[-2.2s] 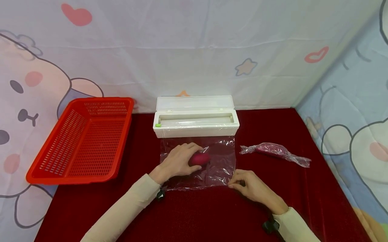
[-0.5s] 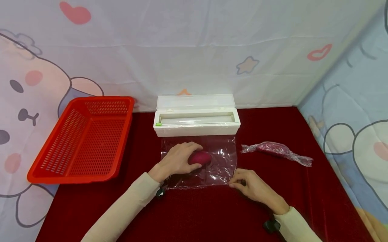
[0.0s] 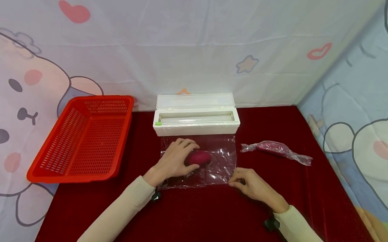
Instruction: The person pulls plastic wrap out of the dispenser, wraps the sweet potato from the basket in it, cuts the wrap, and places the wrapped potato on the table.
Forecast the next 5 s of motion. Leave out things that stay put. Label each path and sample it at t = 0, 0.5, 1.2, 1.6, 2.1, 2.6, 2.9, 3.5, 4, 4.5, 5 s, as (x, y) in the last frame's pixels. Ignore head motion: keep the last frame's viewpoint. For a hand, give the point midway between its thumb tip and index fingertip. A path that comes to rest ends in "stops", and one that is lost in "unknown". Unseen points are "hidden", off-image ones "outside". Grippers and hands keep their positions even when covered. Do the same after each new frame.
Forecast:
clear plastic wrap sheet: (200, 163) (198, 161) (197, 161) (197, 158) (197, 153) (196, 152) stops
left hand: (197, 155) (178, 181) (169, 183) (167, 179) (165, 169) (164, 163) (163, 158) (164, 147) (164, 143) (166, 142) (165, 146)
right hand: (226, 181) (226, 178) (228, 173) (229, 173) (229, 168) (229, 162) (229, 157) (226, 148) (224, 143) stops

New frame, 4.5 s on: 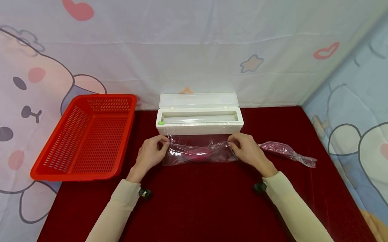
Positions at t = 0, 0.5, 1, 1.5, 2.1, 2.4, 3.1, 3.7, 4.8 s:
clear plastic wrap sheet: (200, 151) (199, 149) (201, 146) (201, 146) (201, 150) (187, 150) stops
left hand: (168, 142) (168, 145) (167, 144) (166, 145) (164, 146) (161, 144) (162, 125) stops
right hand: (225, 142) (225, 145) (226, 146) (226, 145) (226, 142) (223, 135) (187, 123) (163, 121) (165, 124)

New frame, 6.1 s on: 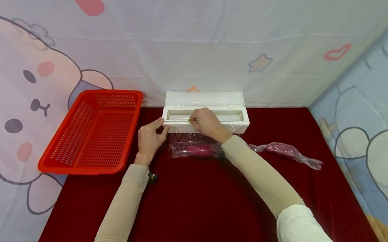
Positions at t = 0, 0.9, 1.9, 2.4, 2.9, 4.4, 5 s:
clear plastic wrap sheet: (201, 147) (201, 147) (201, 147) (201, 147) (201, 147) (208, 143) (210, 144)
green slide cutter: (190, 120) (213, 121) (239, 121) (245, 121) stops
right hand: (188, 121) (209, 121) (234, 121) (242, 121) (241, 121) (237, 123) (238, 124)

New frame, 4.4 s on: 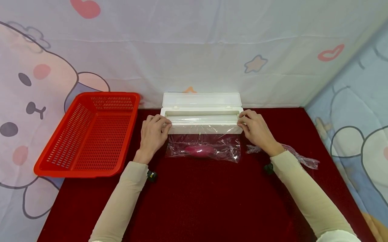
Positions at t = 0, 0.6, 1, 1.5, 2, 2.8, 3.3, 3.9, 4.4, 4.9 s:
left hand: (170, 123) (169, 123) (169, 124) (167, 127) (167, 129) (166, 131) (165, 132) (165, 144) (166, 155) (168, 155)
right hand: (234, 124) (235, 124) (234, 125) (233, 125) (234, 124) (231, 126) (233, 132) (233, 150) (231, 161) (227, 160)

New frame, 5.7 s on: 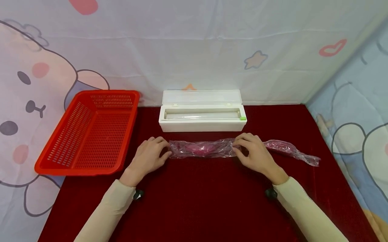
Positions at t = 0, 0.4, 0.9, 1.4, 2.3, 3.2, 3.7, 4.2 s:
purple sweet potato: (201, 149) (200, 149) (200, 149) (200, 148) (200, 149) (201, 150) (200, 156) (200, 158)
clear plastic wrap sheet: (202, 149) (202, 149) (201, 149) (201, 148) (201, 149) (202, 150) (201, 156) (201, 158)
left hand: (170, 148) (191, 144) (190, 148) (187, 148) (186, 149) (187, 147) (185, 154) (184, 155)
right hand: (227, 147) (208, 146) (207, 147) (208, 146) (210, 148) (211, 146) (211, 154) (211, 155)

